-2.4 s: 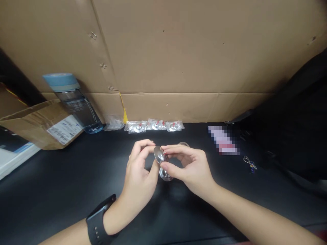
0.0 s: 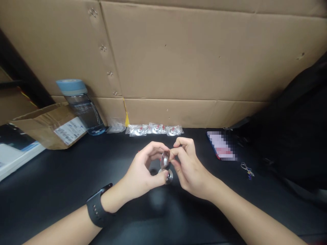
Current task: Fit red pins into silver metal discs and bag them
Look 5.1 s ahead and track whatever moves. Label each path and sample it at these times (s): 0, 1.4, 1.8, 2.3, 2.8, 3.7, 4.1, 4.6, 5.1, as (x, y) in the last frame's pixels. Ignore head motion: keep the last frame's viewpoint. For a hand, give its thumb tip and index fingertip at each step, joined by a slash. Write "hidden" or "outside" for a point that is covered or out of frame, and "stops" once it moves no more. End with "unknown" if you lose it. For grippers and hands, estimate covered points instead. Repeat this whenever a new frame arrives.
silver metal disc with red pin: (165, 160) (162, 156) (162, 156) (162, 156) (162, 156) (162, 156) (169, 159) (172, 161) (167, 153)
silver metal disc with red pin: (168, 176) (168, 176) (168, 176) (168, 176) (168, 176) (168, 176) (167, 180) (163, 178) (163, 155)
small clear plastic bag: (117, 127) (117, 127) (117, 127) (117, 127) (117, 127) (164, 141) (162, 140) stops
left hand: (169, 172)/(169, 153) (156, 149)/(158, 140) (142, 148)/(143, 147) (168, 179)/(172, 172) (113, 133)/(115, 128) (156, 147)/(160, 146) (167, 179)/(168, 181) (164, 175)/(163, 180) (160, 153)/(159, 156)
right hand: (175, 163)/(169, 160) (182, 157)/(178, 149) (183, 156)/(179, 151) (168, 158)/(160, 155) (171, 158)/(175, 160) (170, 162)/(161, 158) (172, 159)/(169, 161) (175, 157)/(177, 161) (171, 150)/(171, 154)

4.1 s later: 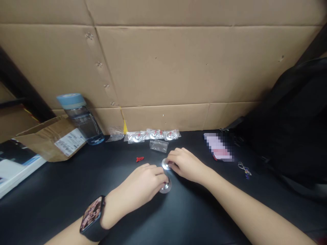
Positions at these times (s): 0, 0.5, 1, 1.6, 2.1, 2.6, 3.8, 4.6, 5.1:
silver metal disc with red pin: (167, 164) (169, 166) (164, 158) (164, 160) (175, 145) (176, 151) (170, 156) (164, 160) (164, 159)
silver metal disc with red pin: (165, 185) (161, 183) (160, 160) (162, 160) (174, 145) (175, 151) (170, 157) (164, 161) (164, 159)
small clear plastic bag: (159, 146) (159, 146) (159, 146) (159, 146) (159, 146) (163, 155) (165, 161) (167, 166) (164, 159)
left hand: (165, 184)/(167, 186) (162, 180)/(162, 185) (157, 158)/(157, 162) (160, 161)/(158, 160) (156, 153)/(151, 137) (165, 183)/(171, 171) (160, 189)/(173, 178) (159, 169)/(160, 168) (155, 159)/(154, 151)
right hand: (170, 164)/(167, 165) (173, 161)/(175, 165) (167, 155)/(168, 159) (163, 158)/(158, 151) (174, 148)/(176, 135) (178, 159)/(176, 149) (170, 161)/(170, 153) (172, 165)/(172, 164) (174, 155)/(169, 150)

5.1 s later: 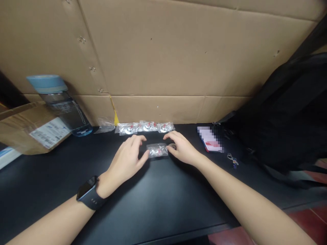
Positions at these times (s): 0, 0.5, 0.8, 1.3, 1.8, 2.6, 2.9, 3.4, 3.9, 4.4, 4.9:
silver metal disc with red pin: (158, 150) (157, 149) (155, 147) (155, 150) (155, 147) (142, 137) (139, 137) (140, 134) stops
silver metal disc with red pin: (158, 151) (157, 149) (155, 148) (155, 151) (156, 148) (143, 138) (140, 137) (140, 135) (138, 134) (138, 134) hidden
small clear plastic bag: (157, 150) (157, 149) (155, 147) (155, 149) (155, 147) (141, 137) (138, 137) (139, 134) stops
small clear plastic bag: (105, 126) (105, 126) (105, 126) (105, 126) (105, 126) (105, 126) (105, 126) (105, 126) (104, 128) (108, 128) (148, 138)
left hand: (148, 151)/(148, 143) (150, 151)/(152, 138) (146, 150)/(154, 142) (150, 152)/(154, 143) (148, 147)/(149, 139) (136, 138)/(133, 137) (135, 140)/(134, 139) (135, 138)/(138, 137) (103, 134)/(105, 130) (109, 128)/(111, 131) (136, 149)/(137, 148)
right hand: (168, 147)/(163, 142) (165, 157)/(158, 160) (162, 154)/(159, 151) (161, 152)/(157, 146) (163, 148)/(162, 141) (166, 148)/(163, 139) (165, 151)/(162, 146) (165, 153)/(162, 151) (171, 150)/(167, 148) (172, 149)/(169, 147) (176, 153)/(171, 149)

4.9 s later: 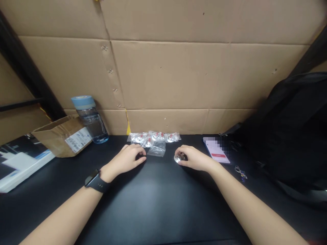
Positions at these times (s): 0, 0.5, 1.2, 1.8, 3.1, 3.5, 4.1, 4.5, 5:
silver metal disc: (179, 158) (178, 161) (177, 171) (166, 155) (160, 158) (161, 160) (164, 174) (167, 175) (167, 175)
small red pin: (145, 162) (148, 166) (152, 160) (154, 155) (160, 160) (161, 162) (166, 170) (169, 174) (169, 174)
left hand: (145, 157)/(146, 156) (149, 165)/(147, 166) (152, 161)/(152, 161) (153, 155)/(153, 155) (158, 158)/(160, 159) (158, 159)/(162, 154) (162, 169)/(165, 164) (148, 164)/(164, 165) (155, 166)/(153, 168)
right hand: (181, 162)/(177, 158) (179, 167)/(174, 160) (186, 179)/(172, 173) (172, 163)/(166, 151) (163, 160)/(162, 163) (165, 161)/(165, 166) (167, 166)/(170, 170) (178, 168)/(174, 161) (178, 172)/(173, 164)

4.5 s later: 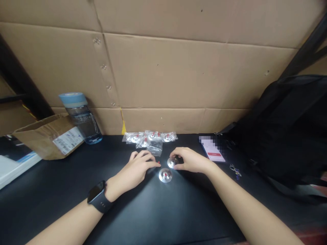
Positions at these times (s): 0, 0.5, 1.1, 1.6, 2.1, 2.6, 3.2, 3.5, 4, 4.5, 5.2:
silver metal disc: (173, 162) (173, 165) (179, 165) (180, 164) (175, 158) (155, 161) (156, 160) (156, 159) (157, 160) (158, 160) (159, 166)
left hand: (145, 164)/(161, 165) (152, 166)/(150, 169) (150, 161)/(150, 163) (153, 162)/(154, 163) (153, 159)/(153, 160) (157, 158)/(157, 161) (155, 160)/(158, 162) (153, 161)/(156, 162) (154, 158)/(156, 160) (155, 160)/(157, 161) (159, 166)/(160, 165)
right hand: (175, 168)/(171, 160) (175, 171)/(170, 164) (182, 174)/(172, 164) (182, 172)/(177, 163) (176, 166)/(169, 155) (160, 170)/(157, 155) (160, 170)/(158, 155) (157, 172)/(161, 161) (162, 158)/(161, 163) (161, 161)/(161, 163) (163, 161)/(162, 163)

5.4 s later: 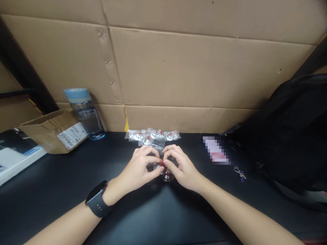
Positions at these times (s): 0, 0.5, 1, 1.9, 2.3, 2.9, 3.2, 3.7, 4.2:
silver metal disc: (168, 176) (167, 174) (166, 165) (163, 160) (172, 150) (176, 163) (178, 160) (175, 164) (167, 160)
silver metal disc: (163, 167) (154, 163) (156, 159) (161, 160) (170, 150) (175, 164) (177, 160) (174, 165) (167, 161)
small red pin: (168, 172) (168, 172) (168, 168) (168, 160) (176, 151) (175, 161) (176, 156) (174, 161) (168, 158)
small red pin: (162, 164) (154, 160) (154, 159) hidden hidden hidden hidden hidden hidden
small clear plastic bag: (158, 144) (158, 144) (158, 144) (158, 144) (157, 147) (158, 152) (163, 155) (164, 158) (166, 162)
left hand: (163, 167)/(163, 167) (154, 160)/(154, 162) (155, 157)/(155, 159) (159, 160)/(158, 162) (153, 161)/(156, 150) (162, 183)/(170, 172) (162, 187)/(171, 170) (161, 187)/(170, 174) (159, 194)/(170, 178)
right hand: (165, 160)/(165, 164) (170, 174)/(168, 174) (168, 164)/(168, 167) (162, 173)/(157, 154) (168, 159)/(167, 146) (173, 175)/(170, 159) (175, 173)/(174, 159) (173, 176)/(176, 165) (169, 164)/(173, 156)

